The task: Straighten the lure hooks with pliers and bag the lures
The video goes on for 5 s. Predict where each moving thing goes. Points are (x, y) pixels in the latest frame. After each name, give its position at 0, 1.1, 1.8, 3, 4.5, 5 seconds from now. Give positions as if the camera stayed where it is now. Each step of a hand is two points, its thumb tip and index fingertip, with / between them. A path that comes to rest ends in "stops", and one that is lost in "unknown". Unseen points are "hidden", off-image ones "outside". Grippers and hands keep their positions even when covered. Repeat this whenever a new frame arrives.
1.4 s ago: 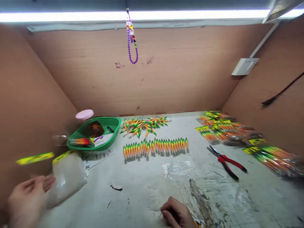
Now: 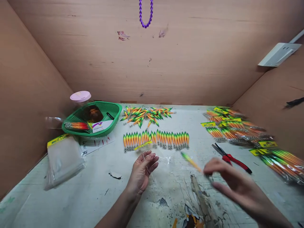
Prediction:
clear bag with yellow header: (148, 158) (154, 162) (152, 160) (154, 164) (156, 167) (156, 166)
green and orange lure: (191, 162) (152, 159) (147, 159) (150, 163) (152, 165) (151, 166)
green and orange lure: (188, 140) (188, 140) (196, 140) (153, 161) (154, 164) (154, 164)
green and orange lure: (185, 140) (185, 140) (185, 140) (185, 139) (157, 162) (156, 162)
green and orange lure: (183, 140) (183, 140) (183, 140) (183, 140) (184, 139) (175, 186)
left hand: (153, 155)/(149, 152) (152, 154)/(157, 150) (150, 153)/(155, 150) (152, 154)/(157, 151) (156, 157)/(160, 153) (157, 159)/(160, 154)
right hand: (208, 179)/(202, 171) (177, 174)/(171, 169) (198, 150)/(198, 148) (183, 143)/(184, 140) (181, 144)/(182, 141) (190, 208)/(185, 209)

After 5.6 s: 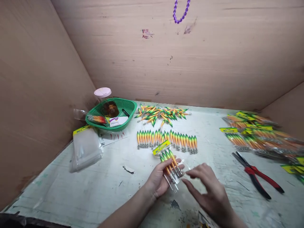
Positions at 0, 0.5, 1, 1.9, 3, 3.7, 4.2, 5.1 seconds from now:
clear bag with yellow header: (168, 165) (168, 166) (168, 165) (174, 174) (173, 173) (170, 173) (170, 173) (171, 186)
green and orange lure: (165, 165) (164, 165) (163, 164) (168, 174) (166, 175) (164, 176) (165, 175) (164, 187)
green and orange lure: (168, 164) (167, 164) (166, 163) (172, 173) (169, 174) (167, 175) (168, 175) (168, 187)
green and orange lure: (171, 163) (170, 163) (169, 161) (175, 173) (173, 174) (171, 175) (171, 174) (172, 187)
green and orange lure: (174, 161) (174, 161) (172, 160) (178, 172) (176, 174) (174, 175) (175, 174) (175, 186)
green and orange lure: (196, 143) (198, 144) (198, 196) (181, 171) (180, 174) (177, 173) (178, 174) (178, 185)
left hand: (171, 159)/(175, 158) (171, 158)/(174, 156) (170, 158)/(173, 156) (179, 171)/(172, 162) (170, 195)/(162, 174) (167, 196)/(157, 178) (167, 206)/(173, 210) (161, 197)/(162, 209)
right hand: (191, 172)/(189, 170) (194, 150)/(193, 147) outside/(214, 222) (193, 188)/(188, 193) (185, 200)/(182, 199) (187, 203)/(191, 211) (195, 208)/(184, 203) (182, 196)/(187, 209)

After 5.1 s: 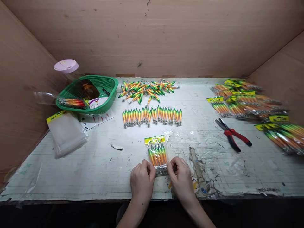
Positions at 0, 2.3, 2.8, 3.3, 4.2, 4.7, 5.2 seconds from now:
clear bag with yellow header: (67, 134) hidden hidden (28, 137) (134, 142) (141, 152) (147, 151)
green and orange lure: (181, 117) (181, 117) (181, 117) (181, 117) (180, 117) (185, 126) (161, 154)
right hand: (167, 161)/(171, 170) (202, 137)/(202, 137) (195, 143)/(192, 146) (182, 147)/(180, 148) (179, 123)/(179, 118) (192, 138)/(191, 136) (180, 165)/(170, 170)

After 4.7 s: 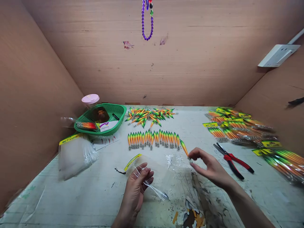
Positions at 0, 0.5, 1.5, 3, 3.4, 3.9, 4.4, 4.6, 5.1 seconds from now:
clear bag with yellow header: (145, 175) (150, 174) (150, 173) (144, 173) (147, 173) (147, 172) (153, 175) (154, 174) (153, 177)
green and orange lure: (185, 149) (164, 177) (151, 174) (142, 171) (146, 173) (145, 172) (150, 174) (150, 174) (151, 178)
green and orange lure: (178, 141) (178, 141) (178, 141) (170, 205) (156, 170) (161, 168) (159, 170) (160, 172) (154, 175)
left hand: (150, 168)/(144, 164) (159, 173)/(153, 167) (151, 170)/(158, 165) (144, 165)/(145, 160) (150, 169)/(155, 162) (149, 168)/(154, 161) (151, 167)/(160, 161) (151, 166)/(162, 165) (145, 169)/(156, 160)
right hand: (191, 161)/(190, 159) (182, 187)/(173, 192) (171, 184)/(162, 176) (197, 227)/(190, 219) (173, 186)/(164, 179) (176, 179)/(174, 175) (181, 182)/(172, 181) (186, 193)/(175, 188) (182, 185)/(175, 184)

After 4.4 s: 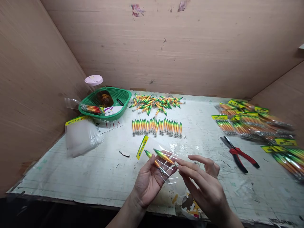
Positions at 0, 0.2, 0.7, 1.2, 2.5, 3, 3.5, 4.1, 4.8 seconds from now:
clear bag with yellow header: (157, 161) (158, 161) (157, 163) (151, 161) (153, 150) (152, 148) (152, 147) (152, 151) (153, 151)
green and orange lure: (153, 160) (153, 160) (155, 164) (148, 162) (149, 150) hidden hidden (148, 150) (150, 150)
green and orange lure: (164, 157) (165, 159) (159, 161) (152, 159) (152, 148) hidden hidden (152, 149) (153, 149)
green and orange lure: (181, 129) (181, 129) (181, 129) (180, 129) (156, 145) hidden hidden (155, 148) (156, 148)
pair of green and orange lures: (176, 128) (176, 128) (176, 128) (176, 128) (176, 128) (176, 128) (187, 132) (186, 138) (185, 168)
left hand: (155, 154)/(165, 149) (155, 153)/(167, 153) (150, 156)/(161, 148) (149, 151)/(154, 145) (153, 142)/(160, 139) unknown
right hand: (187, 170)/(178, 169) (191, 181)/(180, 176) (188, 174)/(181, 173) (179, 136)/(179, 133) (172, 159)/(165, 158) (173, 134)/(175, 130) (181, 139)/(182, 134) (184, 147)/(185, 142) (199, 191)/(189, 188)

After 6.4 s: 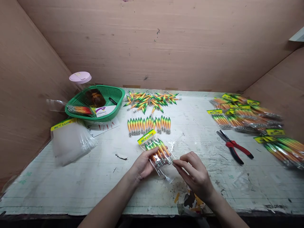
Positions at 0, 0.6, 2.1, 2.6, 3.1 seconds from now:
green and orange lure: (151, 156) (152, 156) (152, 162) hidden hidden
left hand: (158, 148)/(164, 147) (162, 152)/(165, 149) (156, 157)/(146, 141) unknown
right hand: (178, 163)/(173, 163) (174, 163)/(174, 162) (171, 167)/(172, 167) unknown

